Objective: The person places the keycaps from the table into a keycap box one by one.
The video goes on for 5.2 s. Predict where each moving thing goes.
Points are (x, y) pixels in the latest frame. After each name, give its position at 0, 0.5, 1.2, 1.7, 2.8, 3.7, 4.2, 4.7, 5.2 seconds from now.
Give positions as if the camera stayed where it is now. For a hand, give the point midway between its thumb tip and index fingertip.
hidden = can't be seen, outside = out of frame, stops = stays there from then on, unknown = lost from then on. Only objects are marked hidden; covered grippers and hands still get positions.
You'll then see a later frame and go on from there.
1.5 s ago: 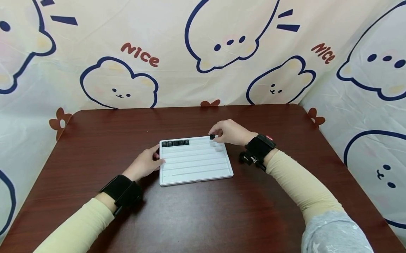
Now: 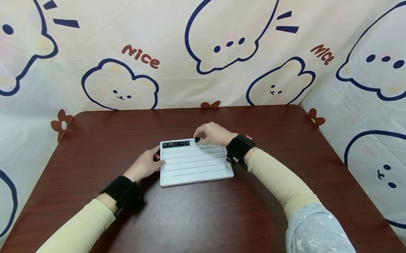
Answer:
right hand: (203, 141) (201, 142) (199, 143) (199, 145) (199, 144) (203, 143) (220, 137) (241, 134) (245, 139)

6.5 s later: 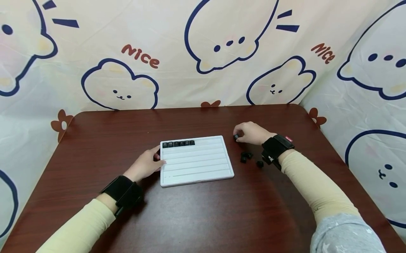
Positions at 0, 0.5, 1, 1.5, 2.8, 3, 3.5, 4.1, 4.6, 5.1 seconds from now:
black keycap: (236, 137) (233, 135) (229, 133) (225, 134) (213, 135) (211, 136) (207, 137) (203, 139) (200, 140) (198, 141)
right hand: (242, 138) (240, 136) (236, 135) (231, 136) (219, 138) (218, 138) (214, 139) (209, 140) (207, 143) (206, 142)

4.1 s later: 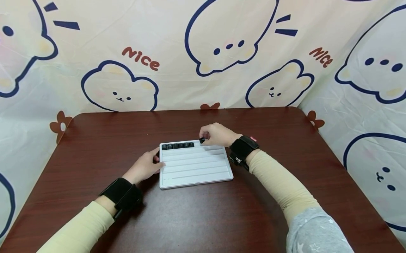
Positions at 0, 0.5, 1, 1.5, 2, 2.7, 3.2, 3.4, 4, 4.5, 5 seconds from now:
right hand: (209, 142) (206, 144) (205, 144) (205, 146) (204, 146) (204, 144) (204, 144) (206, 144) (223, 143) (244, 148) (263, 164)

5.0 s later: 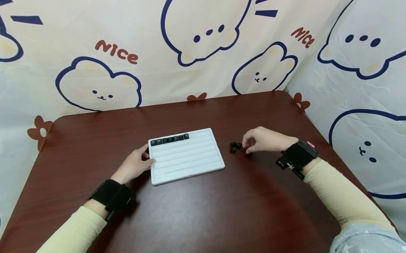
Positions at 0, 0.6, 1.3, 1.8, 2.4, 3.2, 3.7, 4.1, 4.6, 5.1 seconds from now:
black keycap: (249, 153) (250, 152) (249, 152) (246, 149) (236, 134) (216, 128) (208, 128) (201, 129) (194, 134) (192, 135)
right hand: (252, 151) (255, 155) (254, 154) (252, 150) (242, 137) (221, 129) (213, 130) (207, 131) (200, 135) (199, 136)

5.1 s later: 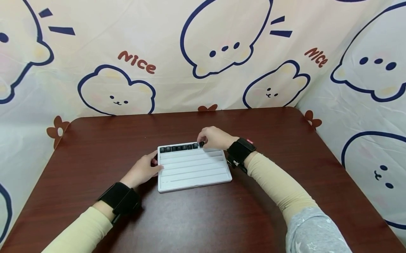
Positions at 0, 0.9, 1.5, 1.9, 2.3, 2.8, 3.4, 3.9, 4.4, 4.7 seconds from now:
right hand: (208, 145) (207, 146) (207, 146) (207, 147) (207, 146) (207, 146) (207, 145) (214, 145) (233, 147) (246, 152)

